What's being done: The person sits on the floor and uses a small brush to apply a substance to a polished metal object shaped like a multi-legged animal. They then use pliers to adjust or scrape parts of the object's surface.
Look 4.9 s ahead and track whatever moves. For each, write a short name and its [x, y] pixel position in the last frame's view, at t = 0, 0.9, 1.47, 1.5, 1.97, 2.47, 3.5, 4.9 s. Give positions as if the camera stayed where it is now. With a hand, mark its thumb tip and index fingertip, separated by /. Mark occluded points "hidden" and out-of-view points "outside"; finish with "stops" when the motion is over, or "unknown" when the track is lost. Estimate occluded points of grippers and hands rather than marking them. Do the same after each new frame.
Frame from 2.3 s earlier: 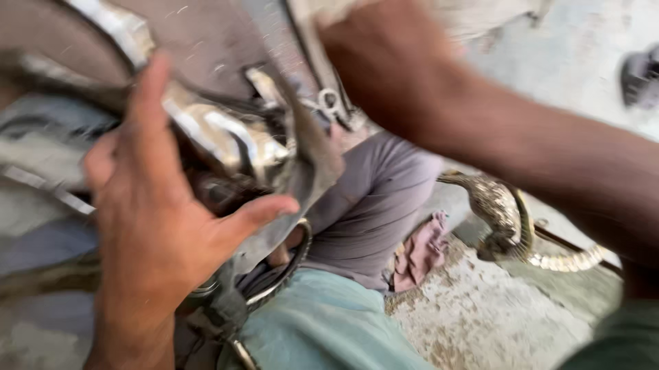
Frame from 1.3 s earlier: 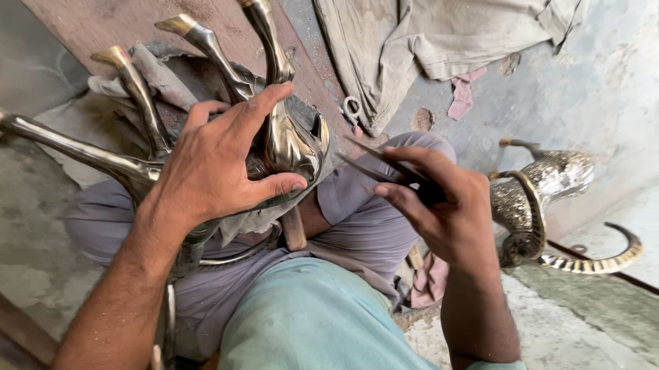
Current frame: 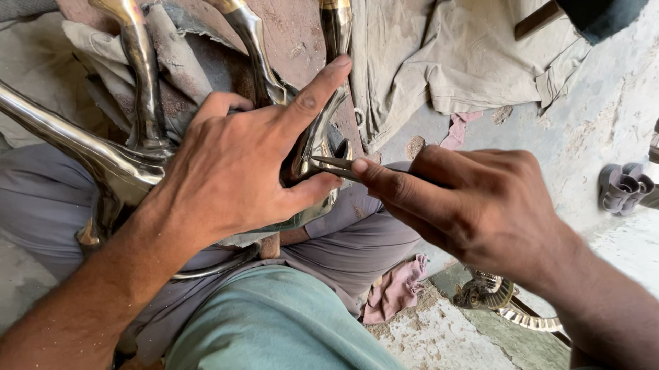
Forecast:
polished metal ibex statue: [242, 164] [265, 151] [259, 161] [257, 162] [255, 162] [260, 160] [285, 139] [264, 182]
pointed metal pliers (dividers): [348, 169] [362, 167] [364, 177] [364, 180] [364, 191] [368, 164] [349, 246] [316, 246]
left hand: [336, 190]/[338, 59] [337, 208]/[348, 69] [333, 167]/[354, 65] [331, 156]/[356, 64] [331, 141]/[360, 62] [333, 134]/[363, 63] outside [268, 205]/[289, 139]
right hand: [382, 205]/[353, 170] [399, 194]/[358, 165] [377, 207]/[376, 168] [377, 210]/[378, 172] [372, 212]/[355, 201] [401, 157]/[404, 140] [344, 258]/[346, 238] [299, 259]/[334, 230]

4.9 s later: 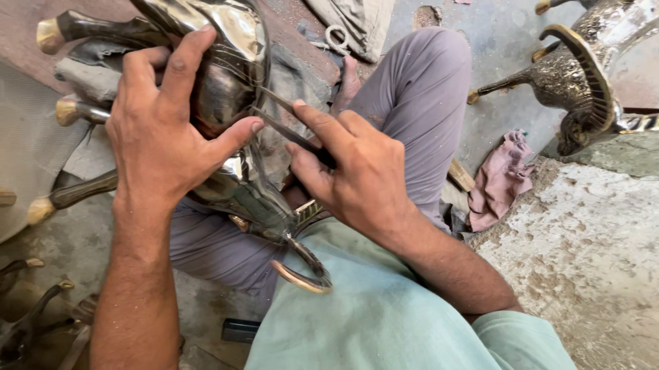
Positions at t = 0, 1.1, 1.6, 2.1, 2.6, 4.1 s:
polished metal ibex statue: [227, 103] [218, 100] [213, 99] [215, 99] [214, 93] [215, 93]
pointed metal pliers (dividers): [297, 128] [280, 127] [270, 116] [278, 127] [275, 123] [266, 112]
left hand: [258, 128]/[202, 43] [255, 126]/[200, 43] [242, 123]/[198, 42] [251, 125]/[200, 37] [250, 124]/[200, 31] [245, 107]/[221, 37]
right hand: [293, 150]/[298, 101] [275, 151]/[296, 114] [280, 131]/[308, 140] [281, 157]/[291, 104] [280, 158]/[289, 101] [277, 113]/[314, 128]

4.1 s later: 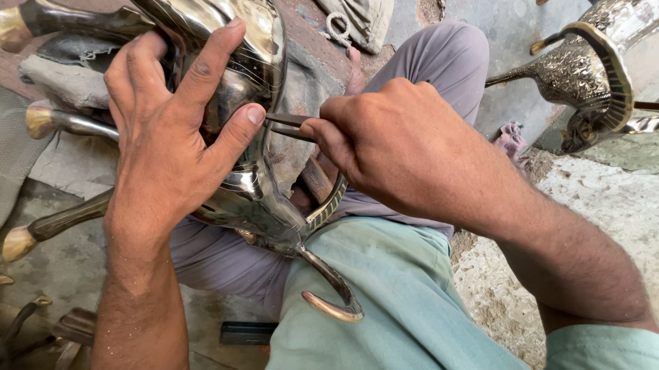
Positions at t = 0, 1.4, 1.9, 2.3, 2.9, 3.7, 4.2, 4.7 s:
polished metal ibex statue: [232, 103] [253, 102] [246, 118] [251, 129] [259, 105] [264, 107] stops
pointed metal pliers (dividers): [293, 125] [278, 116] [316, 115] [324, 112] [365, 122] [342, 121] [339, 119] [316, 103]
left hand: [264, 117]/[240, 39] [238, 61]/outside [233, 58]/outside [226, 70]/[203, 38] [289, 117]/[219, 54] [280, 144]/[235, 89] [280, 142]/[235, 89] [299, 132]/[218, 67]
right hand: [309, 128]/[345, 142] [324, 165]/[296, 119] [351, 132]/[316, 128] [355, 126]/[325, 123] [368, 148]/[377, 96] [354, 145]/[347, 107] [350, 143]/[343, 105] [334, 132]/[323, 97]

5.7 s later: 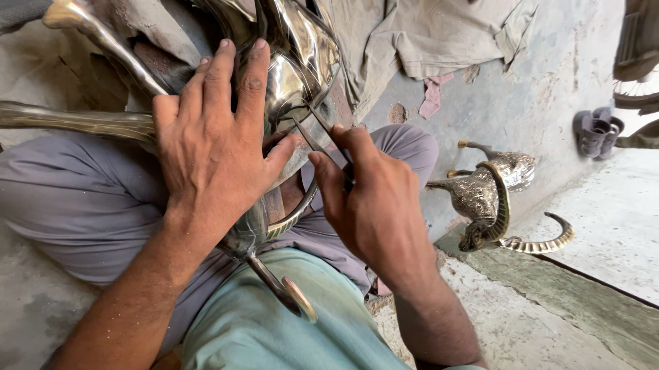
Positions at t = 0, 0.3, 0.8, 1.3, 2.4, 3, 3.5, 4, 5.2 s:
polished metal ibex statue: [278, 108] [269, 118] [262, 118] [266, 115] [273, 95] [267, 67] [265, 75] [250, 100] [279, 106]
pointed metal pliers (dividers): [327, 144] [315, 140] [321, 147] [320, 150] [358, 79] [324, 55] [313, 57] [366, 246] [356, 143]
left hand: [295, 141]/[260, 42] [292, 161]/[254, 43] [292, 153]/[256, 41] [285, 160]/[258, 47] [307, 118]/[244, 37] [285, 90]/[241, 36] [288, 113]/[240, 39] [204, 143]/[123, 139] [264, 219]/[255, 192]
right hand: [316, 155]/[334, 132] [312, 163]/[325, 133] [310, 158]/[328, 119] [312, 171]/[323, 129] [371, 101]/[380, 79] [315, 78]/[323, 48] [298, 91]/[303, 42] [362, 294]/[362, 234] [343, 165]/[356, 124]

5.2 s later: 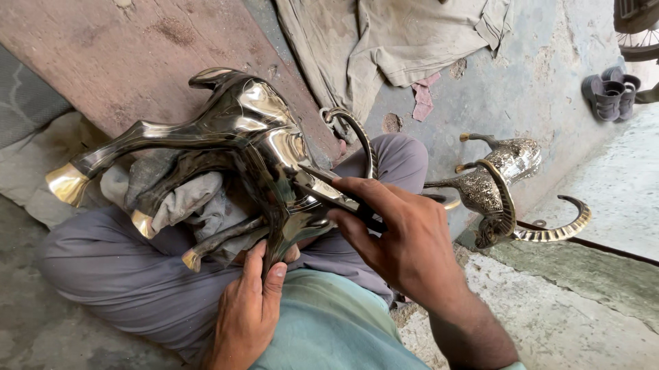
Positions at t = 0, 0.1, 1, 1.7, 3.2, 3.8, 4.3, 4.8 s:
polished metal ibex statue: [276, 159] [275, 159] [286, 160] [287, 166] [296, 165] [299, 166] [294, 171] [288, 171]
pointed metal pliers (dividers): [342, 197] [337, 191] [305, 180] [309, 189] [304, 187] [307, 202] [332, 194] [329, 197]
left hand: [279, 265]/[268, 240] [280, 265]/[272, 240] [284, 266]/[275, 241] [290, 264]/[278, 236] [292, 265]/[283, 237] [297, 269]/[283, 232] [292, 267]/[280, 236] [291, 268]/[281, 243]
right hand: [334, 219]/[339, 181] [330, 215]/[337, 175] [337, 206]/[324, 191] [346, 202]/[311, 196] [331, 229]/[320, 189] [322, 230]/[305, 207] [370, 213]/[334, 202] [348, 214]/[324, 183]

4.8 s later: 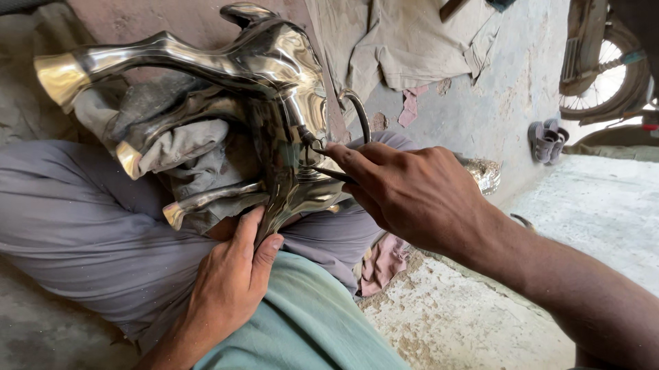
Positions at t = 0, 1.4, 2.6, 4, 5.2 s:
polished metal ibex statue: [291, 134] [289, 109] [282, 99] [290, 106] [267, 119]
pointed metal pliers (dividers): [335, 166] [417, 152] [329, 72] [310, 64] [379, 184]
left hand: [278, 236]/[267, 210] [204, 176]/[187, 141] [214, 180]/[192, 145] [210, 184]/[193, 152] [188, 192]/[152, 159]
right hand: [352, 186]/[331, 152] [414, 162]/[415, 135] [331, 86]/[329, 64] [347, 27]/[313, 48] [379, 194]/[378, 195]

